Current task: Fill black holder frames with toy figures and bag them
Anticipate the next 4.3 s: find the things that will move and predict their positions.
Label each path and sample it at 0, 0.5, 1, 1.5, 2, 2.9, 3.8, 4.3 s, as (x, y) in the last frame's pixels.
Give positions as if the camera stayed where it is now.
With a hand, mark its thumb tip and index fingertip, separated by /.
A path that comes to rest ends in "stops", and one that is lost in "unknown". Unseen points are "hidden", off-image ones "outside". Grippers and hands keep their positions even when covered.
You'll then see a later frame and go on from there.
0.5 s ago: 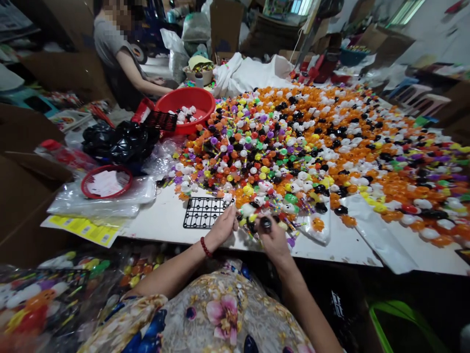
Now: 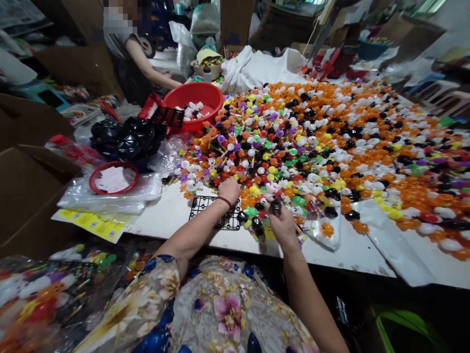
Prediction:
white toy figure: hidden (232, 197) (236, 213) (239, 220) hidden hidden hidden hidden
black-topped toy stick: hidden (244, 217) (246, 219) (245, 223) (263, 203) hidden hidden hidden
orange toy figure: hidden hidden hidden hidden hidden (176, 207) (208, 226) (213, 233)
orange-topped yellow toy stick: hidden hidden hidden hidden hidden hidden (221, 220) (219, 230)
left hand: (239, 185)/(235, 183) (235, 196)/(233, 194) (240, 208)/(236, 212) (242, 213)/(238, 222) (199, 205)/(202, 204) (182, 209)/(177, 203) (209, 216)/(210, 224) (213, 218)/(208, 229)
right hand: (267, 205)/(265, 201) (249, 222)/(243, 211) (250, 225)/(245, 213) (246, 228)/(244, 226) (261, 206)/(262, 200) (222, 191)/(220, 188) (220, 217)/(224, 218) (210, 229)/(218, 229)

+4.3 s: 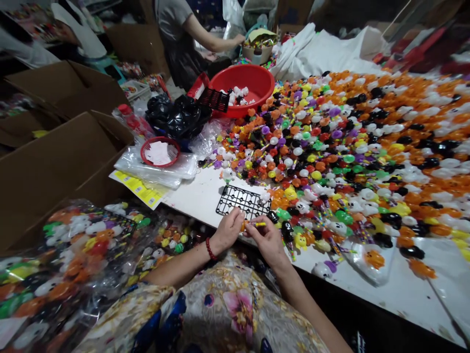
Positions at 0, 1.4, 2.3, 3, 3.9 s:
black toy figure: hidden hidden (263, 182) (263, 188) (268, 199)
white toy figure: hidden hidden hidden (238, 162) (249, 184)
orange-topped toy stick: hidden hidden hidden (251, 173) (257, 188)
left hand: (246, 212)/(238, 221) (221, 173)/(220, 173) (229, 159)/(232, 158) (237, 156)/(238, 158) (247, 174)/(244, 187)
right hand: (246, 223)/(250, 225) (259, 183)/(256, 182) (255, 178)/(253, 174) (256, 180)/(252, 171) (262, 191)/(255, 183)

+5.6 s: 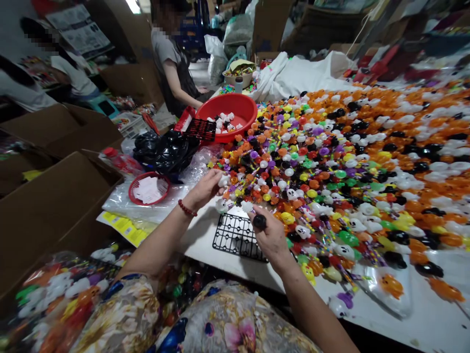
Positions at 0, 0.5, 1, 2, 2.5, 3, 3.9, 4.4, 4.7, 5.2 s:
black toy figure: (259, 223) (258, 232) (262, 239) (264, 239) (266, 237) (262, 244) (272, 233) (268, 227) (265, 225) hidden
white toy figure: (224, 181) (235, 206) (225, 194) hidden hidden hidden hidden hidden hidden hidden
white-topped toy stick: (247, 207) (248, 213) (249, 220) (250, 224) (249, 219) (249, 230) hidden hidden hidden hidden
white toy figure: hidden hidden hidden hidden (226, 193) (239, 228) (264, 223) hidden hidden hidden
left hand: (226, 172)/(224, 177) (236, 198)/(239, 203) (227, 193)/(228, 186) (218, 182)/(218, 179) (231, 194)/(233, 197) (244, 211)/(240, 224) (223, 179)/(223, 181) (235, 183)/(238, 180) (231, 184)/(235, 182) (227, 176)/(229, 170)
right hand: (250, 215)/(245, 206) (251, 223)/(246, 209) (252, 228)/(246, 215) (253, 232)/(249, 222) (253, 228)/(249, 214) (250, 235)/(242, 226) (272, 228)/(263, 216) (258, 230)/(262, 214) (259, 230)/(261, 214) (261, 231)/(257, 220)

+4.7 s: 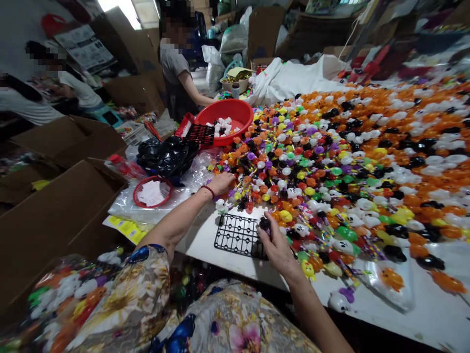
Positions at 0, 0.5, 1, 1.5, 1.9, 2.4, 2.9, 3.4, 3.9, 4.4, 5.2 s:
orange toy figure: hidden (220, 177) (236, 221) (242, 235) hidden hidden hidden hidden hidden hidden hidden
black-topped toy stick: hidden (257, 223) (248, 225) (246, 233) hidden hidden hidden hidden hidden hidden hidden
white toy figure: hidden hidden hidden hidden hidden hidden hidden (220, 167) (236, 220) (239, 228) (252, 229)
orange-topped toy stick: hidden hidden hidden hidden hidden hidden (246, 182) (256, 210) (250, 219) (254, 230) (264, 231)
left hand: (230, 186)/(235, 184) (225, 176)/(227, 171) (241, 220)/(242, 221) (243, 221)/(241, 234) (208, 192)/(209, 197) (227, 182)/(228, 180) (232, 181)/(231, 176) (221, 171)/(226, 163) (235, 222)/(244, 217) (240, 224)/(244, 225) (243, 219)/(247, 229)
right hand: (258, 228)/(260, 213) (260, 228)/(256, 218) (253, 233)/(246, 223) (249, 236)/(241, 231) (271, 208)/(266, 196) (228, 196)/(225, 193) (249, 181)/(249, 181) (256, 215)/(255, 204) (256, 225)/(247, 214) (260, 234)/(250, 224) (269, 232)/(265, 232)

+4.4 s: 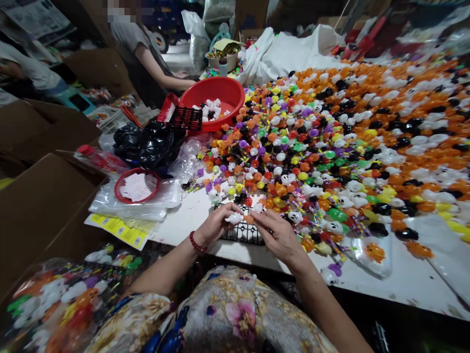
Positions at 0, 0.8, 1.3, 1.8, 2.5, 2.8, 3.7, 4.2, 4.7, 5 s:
white toy figure: (234, 218) (248, 217) hidden hidden hidden hidden hidden hidden hidden hidden
orange-topped toy stick: (249, 219) (259, 219) hidden hidden hidden hidden hidden hidden hidden hidden
yellow-topped toy stick: hidden hidden hidden (261, 183) (237, 202) (237, 209) hidden hidden hidden hidden
yellow toy figure: hidden hidden hidden hidden hidden hidden hidden (237, 185) (247, 213) (249, 219)
white-topped toy stick: hidden hidden hidden hidden hidden hidden hidden (250, 172) (257, 211) (256, 214)
left hand: (235, 214)/(239, 214) (238, 208)/(242, 218) (224, 180)/(228, 180) (230, 185)/(231, 181) (230, 185)/(236, 196) (228, 191)/(235, 205) (236, 189)/(235, 185) (239, 186)/(239, 184) (251, 210)/(252, 213) (251, 214)/(249, 221)
right hand: (256, 222)/(245, 214) (264, 220)/(260, 220) (233, 193)/(225, 187) (259, 186)/(258, 184) (243, 209)/(236, 200) (243, 215)/(235, 208) (246, 182)/(244, 184) (247, 177)/(247, 168) (252, 216)/(257, 204) (261, 214)/(261, 213)

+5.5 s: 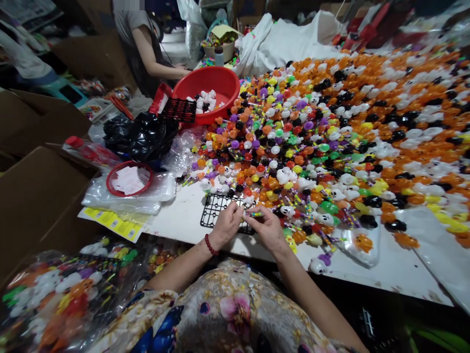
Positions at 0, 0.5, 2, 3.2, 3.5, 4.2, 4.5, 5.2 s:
white toy figure: hidden hidden hidden (252, 202) (251, 214) (251, 228) (249, 235) (246, 238)
red-topped toy stick: hidden hidden hidden (265, 207) (264, 215) (260, 233) (256, 239) (250, 241)
left hand: (244, 206)/(237, 217) (242, 203)/(236, 214) (235, 203)/(239, 193) (253, 191)/(251, 199) (255, 200)/(255, 210) (248, 212)/(250, 225) (245, 215)/(247, 232) (244, 217)/(242, 235)
right hand: (242, 216)/(246, 215) (248, 216)/(250, 215) (249, 189)/(247, 183) (272, 210)/(271, 204) (269, 218)/(268, 214) (261, 236)/(264, 232) (255, 242)/(259, 237) (248, 244)/(250, 241)

